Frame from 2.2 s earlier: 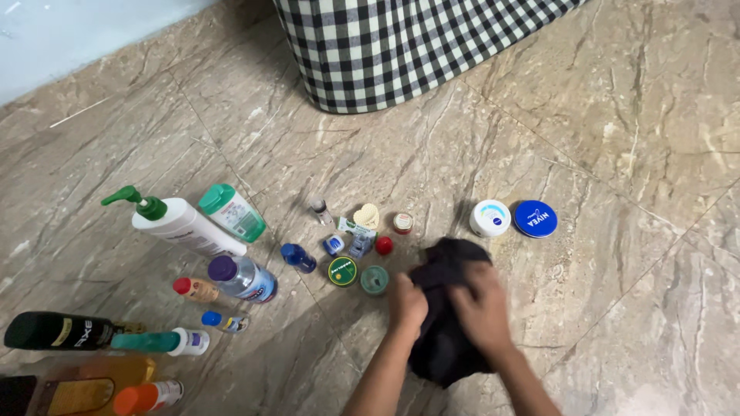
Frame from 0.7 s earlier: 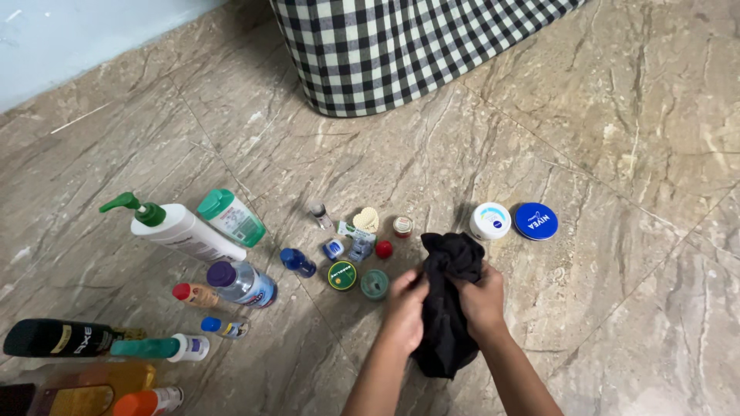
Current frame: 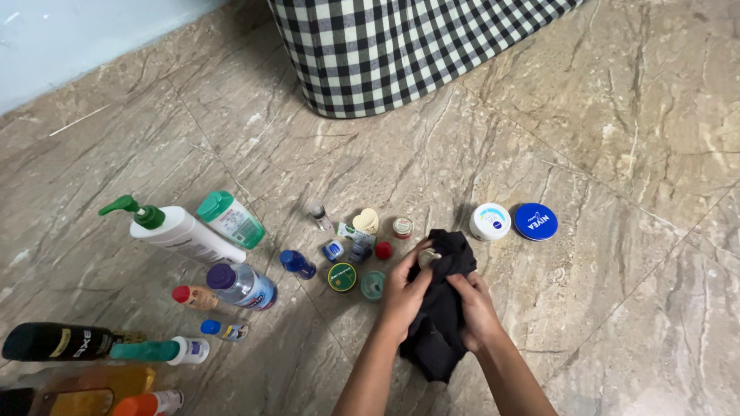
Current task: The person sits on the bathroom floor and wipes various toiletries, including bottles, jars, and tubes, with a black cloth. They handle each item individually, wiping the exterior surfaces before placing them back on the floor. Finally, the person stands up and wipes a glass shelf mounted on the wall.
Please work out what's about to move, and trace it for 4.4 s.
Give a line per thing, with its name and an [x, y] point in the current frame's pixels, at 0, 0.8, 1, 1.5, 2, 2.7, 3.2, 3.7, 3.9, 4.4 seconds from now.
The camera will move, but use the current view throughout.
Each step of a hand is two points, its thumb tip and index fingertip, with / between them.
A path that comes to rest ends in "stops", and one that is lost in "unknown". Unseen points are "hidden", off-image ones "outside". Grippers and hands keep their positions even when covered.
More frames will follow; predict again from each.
black cloth: [439, 310] [458, 343] [458, 343] [458, 343] [458, 343] [458, 343] [412, 290] [424, 290] [412, 298] [410, 283]
small jar with cream-and-gold lid: [428, 258] [438, 289] [436, 282] [426, 283] [427, 257] hidden hidden hidden [425, 246] [425, 246]
white Nivea cream jar: [490, 222] [490, 222] [490, 222] [490, 222] [490, 222] [413, 256] [393, 272] [408, 272] [388, 266] [391, 256]
left hand: [433, 263]/[432, 243] [440, 279]/[435, 284] [429, 269]/[439, 281] [410, 263]/[428, 283] [407, 263]/[403, 259] [384, 241]/[427, 247] [387, 251]/[410, 253] [398, 245]/[412, 252] [384, 239]/[402, 246] [378, 235]/[404, 240]
right hand: [450, 275]/[444, 267] [440, 314]/[434, 258] [426, 304]/[423, 264] [416, 304]/[425, 273] [434, 255]/[443, 236] [422, 295]/[434, 232] [432, 305]/[414, 265] [444, 284]/[429, 248] [434, 304]/[412, 270] [439, 303]/[410, 278]

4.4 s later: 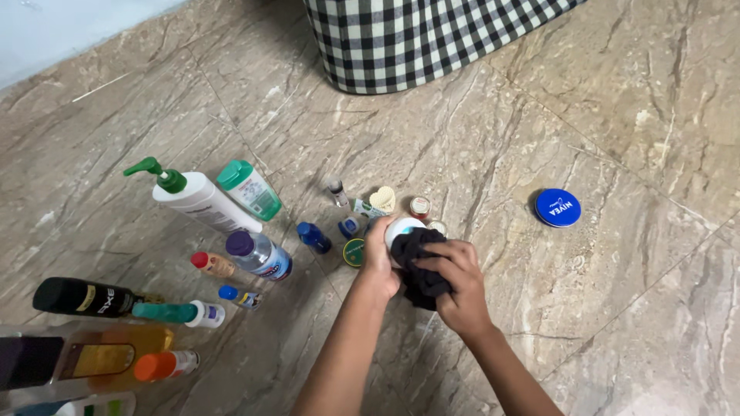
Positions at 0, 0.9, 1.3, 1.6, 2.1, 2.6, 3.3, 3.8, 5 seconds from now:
black cloth: [421, 266] [430, 291] [430, 286] [433, 305] [486, 318] [486, 318] [486, 318] [447, 267] [456, 289]
white Nivea cream jar: [404, 238] [417, 243] [427, 235] [421, 240] [355, 300] [345, 299] stops
blue Nivea tin: [557, 207] [557, 207] [557, 207] [557, 207] [557, 207] [541, 211] [425, 245] hidden [449, 257]
left hand: [388, 218]/[414, 224] [428, 230]/[420, 237] [401, 219]/[426, 224] [406, 218]/[417, 223] [364, 288]/[359, 283] [356, 269]/[339, 265] [384, 223]/[443, 226] [426, 245]/[448, 241] [446, 236]/[432, 251]
right hand: [447, 287]/[420, 261] [424, 265]/[440, 237] [445, 237]/[432, 227] [440, 247]/[431, 251] [474, 263]/[501, 240] [527, 229]/[558, 205] [492, 273]/[517, 247] [458, 274]/[455, 248] [454, 253]/[453, 226]

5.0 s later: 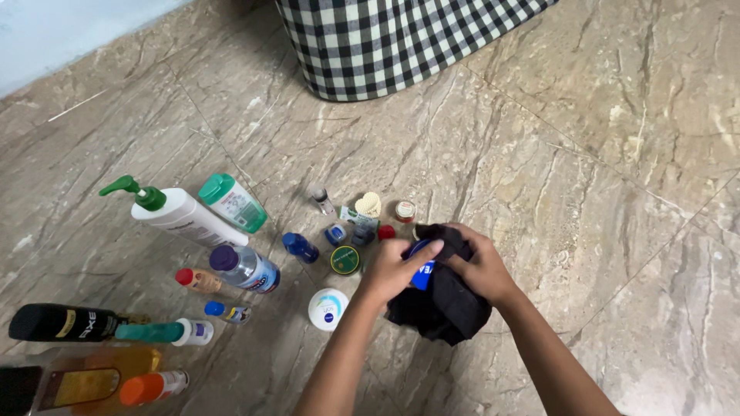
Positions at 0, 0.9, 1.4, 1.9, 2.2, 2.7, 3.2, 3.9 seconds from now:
black cloth: [445, 295] [439, 292] [427, 296] [431, 282] [423, 292] [413, 270] [408, 275] [404, 271]
blue Nivea tin: [421, 265] [415, 263] [414, 247] [413, 241] [401, 236] [407, 234] [397, 236] [384, 248]
left hand: [432, 240]/[419, 257] [425, 223]/[407, 243] [392, 214]/[399, 232] [400, 204]/[398, 236] [360, 205]/[391, 215] [382, 214]/[415, 207] [381, 217]/[410, 212] [371, 218]/[395, 212]
right hand: [442, 258]/[440, 231] [430, 257]/[430, 245] [427, 249]/[427, 250] [427, 239]/[429, 237] [418, 245]/[425, 236] [415, 274]/[403, 236] [409, 276]/[395, 245] [410, 257]/[401, 234]

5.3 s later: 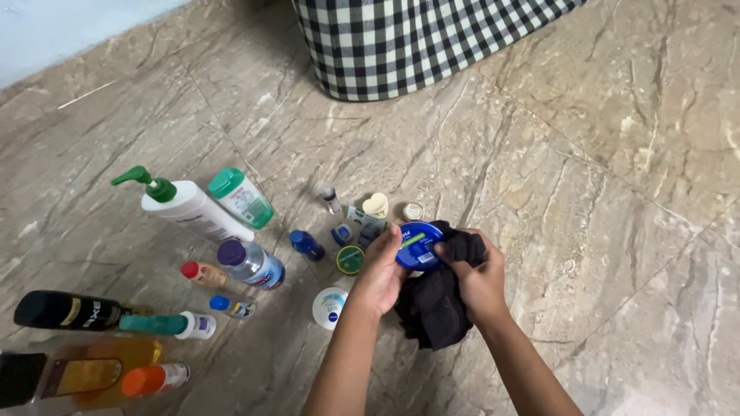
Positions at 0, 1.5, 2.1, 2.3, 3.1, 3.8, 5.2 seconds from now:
blue Nivea tin: [419, 246] [403, 302] [383, 319] stops
left hand: [392, 225]/[414, 226] [442, 317]/[447, 292] [277, 341]/[283, 317] [146, 324]/[141, 284] [70, 311]/[71, 281] [106, 245]/[104, 224] unknown
right hand: [439, 248]/[449, 234] [448, 248]/[460, 227] [307, 254]/[312, 236] [204, 297]/[196, 276] [245, 179]/[202, 106] [245, 168]/[228, 97] unknown

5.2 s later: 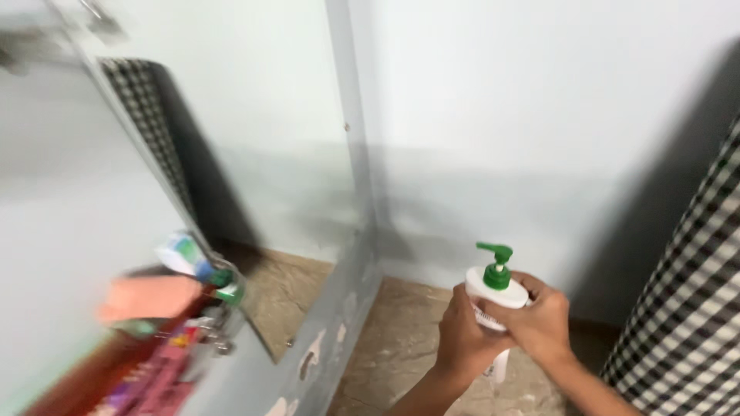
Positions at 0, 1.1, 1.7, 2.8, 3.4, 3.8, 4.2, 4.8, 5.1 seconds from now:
white bottle with green pump: [495, 305] outside outside outside outside outside outside hidden hidden
left hand: [524, 334]/[479, 284] outside/[413, 415] outside outside outside outside outside outside/[734, 198] outside
right hand: [483, 300]/[501, 274] outside outside outside outside outside outside outside [47, 214]/outside

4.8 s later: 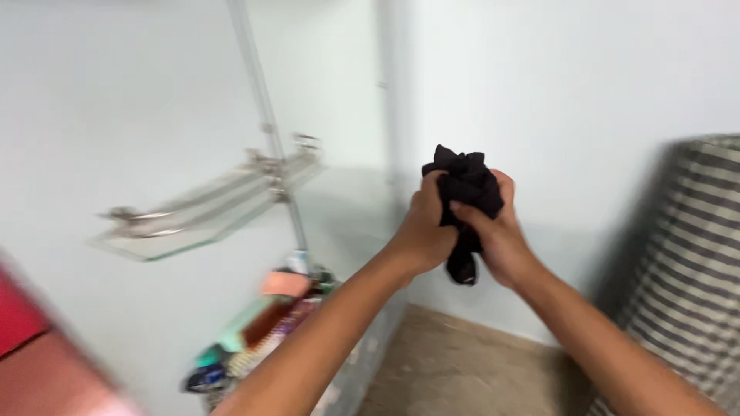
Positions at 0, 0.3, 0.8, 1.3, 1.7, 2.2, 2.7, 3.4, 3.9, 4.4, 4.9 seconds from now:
black cloth: [465, 202] [306, 168] [165, 185] [194, 182] [145, 208] [145, 214] [192, 189] [183, 195] [172, 199] [171, 197] [162, 214]
left hand: [445, 229]/[448, 175] [183, 190]/[192, 168] [20, 244]/[25, 236] [14, 230]/[41, 234] [10, 241]/[46, 240] [17, 237]/[51, 237] [10, 244]/[45, 240] [53, 239]/[8, 234] [54, 240]/[7, 235] [49, 242]/[2, 237] [42, 245]/outside
right hand: [455, 206]/[480, 172] [252, 185]/[237, 135] [73, 189]/[37, 182] [126, 182]/[103, 200] [71, 204]/[49, 223] [66, 210]/[39, 222] [124, 192]/[108, 193] [118, 200]/[108, 199] [104, 206]/[92, 204] [100, 210]/[69, 197] [83, 225]/[39, 207]

